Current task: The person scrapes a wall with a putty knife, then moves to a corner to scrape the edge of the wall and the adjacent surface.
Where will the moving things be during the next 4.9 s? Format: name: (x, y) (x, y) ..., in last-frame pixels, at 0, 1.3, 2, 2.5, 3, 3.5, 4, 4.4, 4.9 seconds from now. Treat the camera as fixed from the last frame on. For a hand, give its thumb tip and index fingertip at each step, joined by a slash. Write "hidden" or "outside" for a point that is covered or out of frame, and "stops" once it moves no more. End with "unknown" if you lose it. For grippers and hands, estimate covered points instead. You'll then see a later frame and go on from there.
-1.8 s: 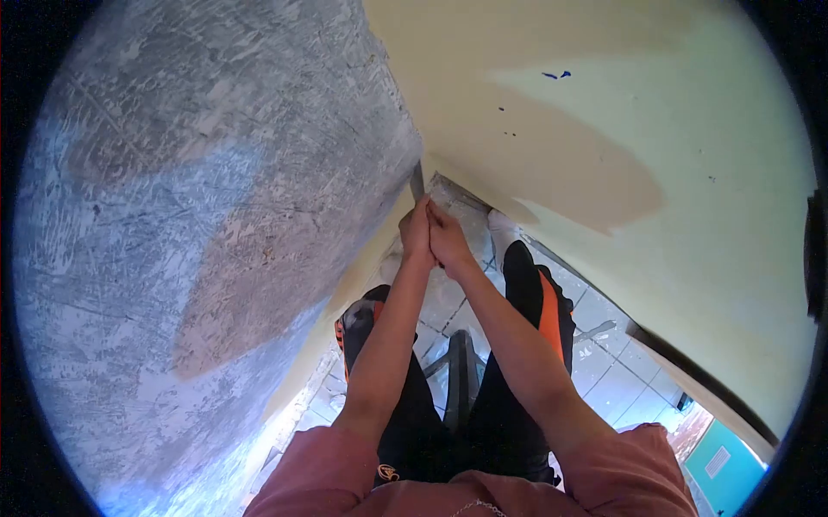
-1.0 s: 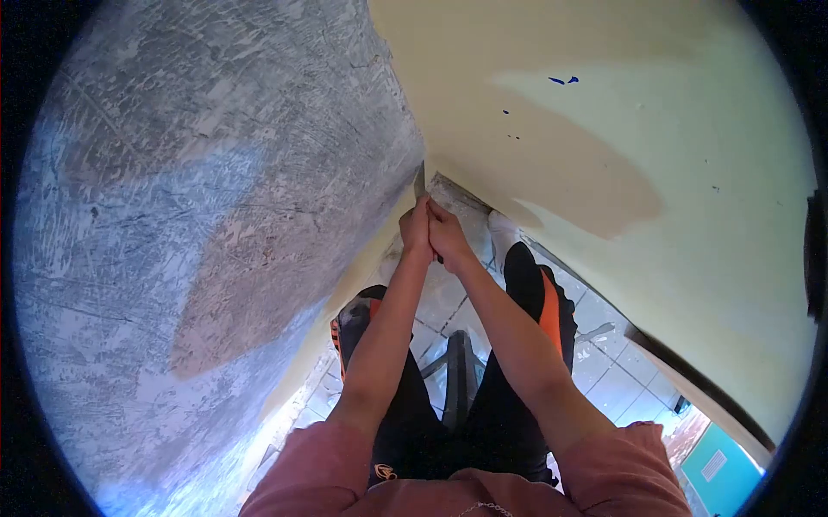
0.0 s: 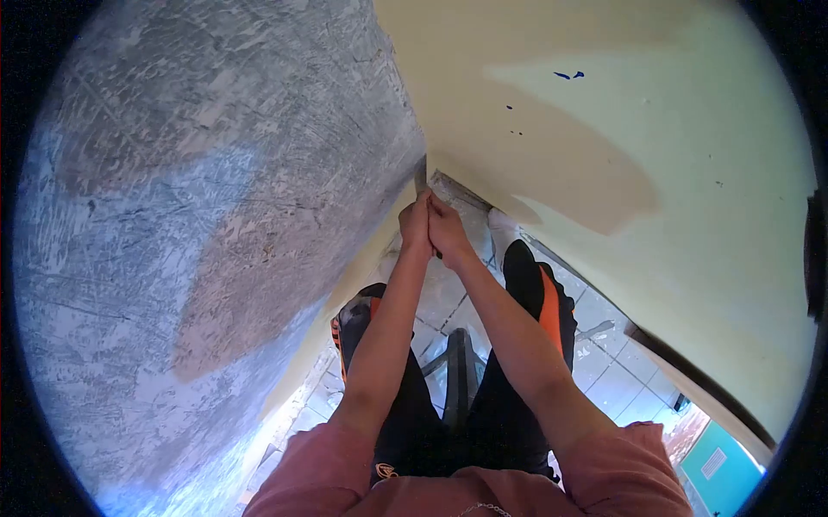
metal putty knife with black and yellow handle: (422, 190) (427, 181) (426, 186) (425, 189) (419, 195) (428, 218) (420, 204) (421, 196) (427, 194)
left hand: (427, 191)/(435, 201) (425, 182)/(437, 191) (429, 184)/(440, 194) (422, 188)/(431, 195) (424, 197)/(431, 203) (425, 209)/(435, 215) (430, 200)/(437, 204) (430, 193)/(435, 200) (438, 193)/(448, 197)
right hand: (427, 201)/(425, 194) (431, 199)/(430, 190) (434, 202)/(429, 191) (428, 198)/(428, 190) (428, 202)/(422, 194) (445, 229)/(435, 223) (438, 215)/(430, 206) (431, 207)/(430, 201) (440, 207)/(433, 200)

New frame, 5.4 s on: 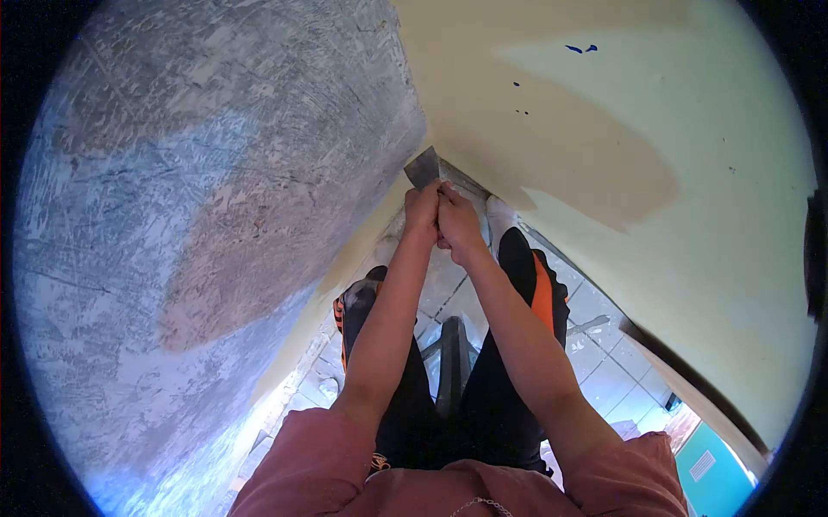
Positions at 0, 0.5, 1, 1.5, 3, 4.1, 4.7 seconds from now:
metal putty knife with black and yellow handle: (427, 180) (413, 179) (411, 190) (412, 189) (420, 175) (422, 177) (411, 188)
left hand: (439, 182)/(445, 187) (415, 179)/(422, 186) (419, 188)/(431, 194) (415, 186)/(427, 195) (421, 173)/(432, 183) (428, 179)/(435, 188) (418, 184)/(428, 194)
right hand: (445, 188)/(433, 188) (418, 191)/(415, 184) (430, 204)/(420, 200) (426, 203)/(420, 195) (427, 186)/(424, 182) (432, 197)/(424, 192) (420, 209)/(419, 197)

